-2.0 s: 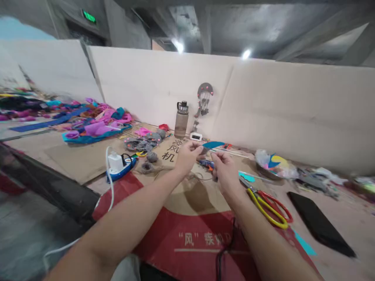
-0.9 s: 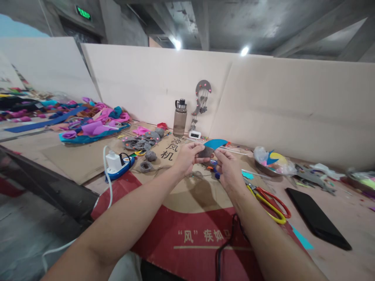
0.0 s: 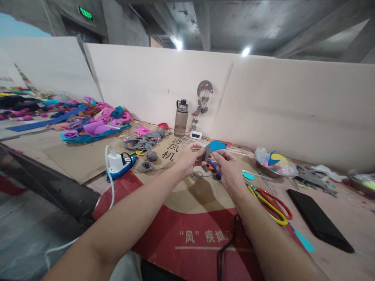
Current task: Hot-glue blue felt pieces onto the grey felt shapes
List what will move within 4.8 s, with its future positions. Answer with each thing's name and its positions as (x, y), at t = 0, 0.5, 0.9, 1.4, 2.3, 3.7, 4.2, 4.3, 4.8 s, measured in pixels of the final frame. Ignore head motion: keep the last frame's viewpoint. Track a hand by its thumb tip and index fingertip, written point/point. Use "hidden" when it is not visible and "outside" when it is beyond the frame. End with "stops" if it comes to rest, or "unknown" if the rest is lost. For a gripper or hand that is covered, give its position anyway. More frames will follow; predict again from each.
blue and grey felt piece with twine: (212, 150) (211, 151) (207, 150) (206, 151) (204, 147) (203, 145) (209, 150) (209, 150) (207, 148)
left hand: (207, 149)/(202, 148) (216, 159)/(213, 158) (209, 154)/(204, 158) (206, 153)/(207, 157) (203, 147)/(202, 148) (204, 143)/(202, 145) (208, 149)/(207, 151) (209, 149)/(207, 151) (203, 147)/(204, 148)
right hand: (212, 152)/(214, 155) (212, 153)/(210, 154) (213, 154)/(211, 155) (213, 155)/(212, 156) (215, 153)/(215, 156) (213, 152)/(211, 157) (214, 151)/(212, 153) (215, 151)/(213, 153) (220, 148)/(220, 154)

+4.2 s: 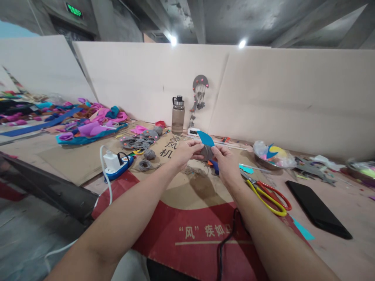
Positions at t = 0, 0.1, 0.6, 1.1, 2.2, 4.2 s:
blue and grey felt piece with twine: (206, 146) (207, 146) (204, 143) (197, 140) (193, 138) (186, 131)
left hand: (206, 145)/(205, 147) (206, 145)/(204, 147) (201, 143)/(202, 144) (194, 139)/(195, 141) (192, 138)/(192, 139) (185, 132)/(186, 133)
right hand: (211, 146)/(209, 148) (212, 146)/(211, 149) (217, 143)/(218, 150) (222, 141)/(221, 155) (223, 143)/(222, 153) unknown

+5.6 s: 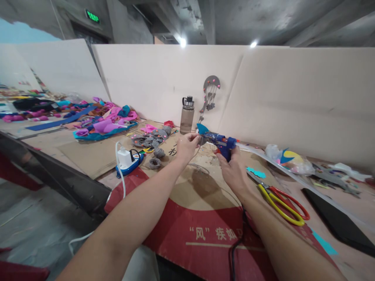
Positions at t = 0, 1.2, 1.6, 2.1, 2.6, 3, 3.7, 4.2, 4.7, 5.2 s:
blue and grey felt piece with twine: (202, 133) (199, 134) (207, 136) (218, 143) stops
blue hot glue gun: (223, 144) (230, 146) (216, 161) (223, 165) stops
left hand: (200, 137)/(202, 137) (198, 134)/(198, 136) (205, 139)/(207, 138) (215, 146)/(218, 145) (216, 147)/(218, 147) (215, 146)/(215, 147) (216, 146)/(215, 148) (215, 146)/(213, 148) (213, 147)/(213, 147) (217, 146)/(216, 148)
right hand: (218, 152)/(220, 144) (222, 152)/(224, 150) (220, 155)/(225, 156) (221, 148)/(225, 152) (227, 148)/(228, 150) (227, 149)/(228, 151) (227, 149)/(225, 149) (223, 147)/(225, 153) (221, 149)/(225, 153) (227, 148)/(231, 153)

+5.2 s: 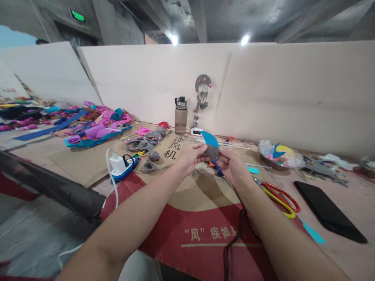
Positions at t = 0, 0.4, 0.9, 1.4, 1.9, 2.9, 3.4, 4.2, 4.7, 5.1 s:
blue and grey felt piece with twine: (211, 146) (213, 145) (210, 146) (213, 144) (212, 142) (215, 146) (220, 144) (173, 122) (176, 120) (193, 128)
blue hot glue gun: (216, 165) (216, 165) (216, 165) (216, 165) (216, 165) (216, 165) (216, 165) (216, 165) (210, 160) (216, 157)
left hand: (209, 147)/(209, 148) (212, 151)/(208, 148) (210, 148)/(204, 149) (216, 154)/(210, 147) (216, 152)/(210, 146) (216, 155)/(212, 148) (217, 147)/(214, 149) (169, 125)/(168, 128) (174, 122)/(171, 127) (189, 129)/(186, 132)
right hand: (218, 148)/(223, 152) (220, 147)/(224, 152) (214, 147)/(215, 152) (214, 147)/(214, 150) (214, 148)/(219, 148) (215, 148)/(220, 148) (216, 148)/(224, 149) (211, 154)/(207, 157) (214, 151)/(216, 169) (218, 165)/(218, 164)

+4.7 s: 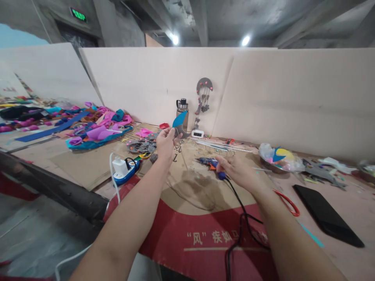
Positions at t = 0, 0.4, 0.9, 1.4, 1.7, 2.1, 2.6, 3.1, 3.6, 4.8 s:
blue and grey felt piece with twine: (178, 124) (195, 133) (197, 135) (199, 137) (199, 137) (199, 137) (197, 136) (199, 137) (212, 145) (215, 147)
blue hot glue gun: (212, 164) (216, 160) (232, 141) (222, 144) (219, 146) (219, 146) (222, 145) (215, 156) (218, 169) (218, 169)
left hand: (176, 126)/(173, 131) (191, 133)/(188, 136) (193, 136)/(190, 139) (196, 137)/(193, 140) (196, 139)/(195, 140) (196, 139)/(194, 141) (193, 138)/(192, 139) (194, 138)/(193, 140) (204, 147)/(205, 146) (207, 146)/(205, 148)
right hand: (216, 156)/(218, 173) (219, 168)/(219, 167) (224, 151)/(231, 147) (216, 154)/(217, 146) (214, 156)/(215, 149) (214, 156)/(215, 150) (218, 155)/(219, 148) (211, 161)/(214, 162) (205, 154)/(214, 150) (217, 150)/(217, 153)

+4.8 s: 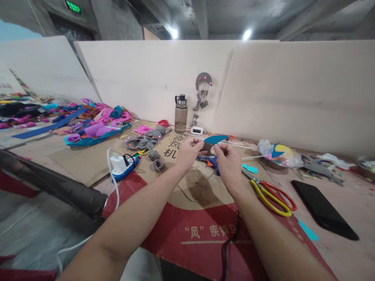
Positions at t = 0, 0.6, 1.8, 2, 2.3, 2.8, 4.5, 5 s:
blue and grey felt piece with twine: (213, 143) (213, 143) (209, 148) (211, 147) (210, 145) (211, 146) (210, 147) (200, 142)
left hand: (205, 142)/(203, 144) (207, 142)/(204, 144) (211, 151)/(210, 151) (217, 156)/(214, 150) (211, 151)/(209, 150) (211, 150)/(211, 150) (212, 148)/(208, 150) (200, 142)/(197, 143)

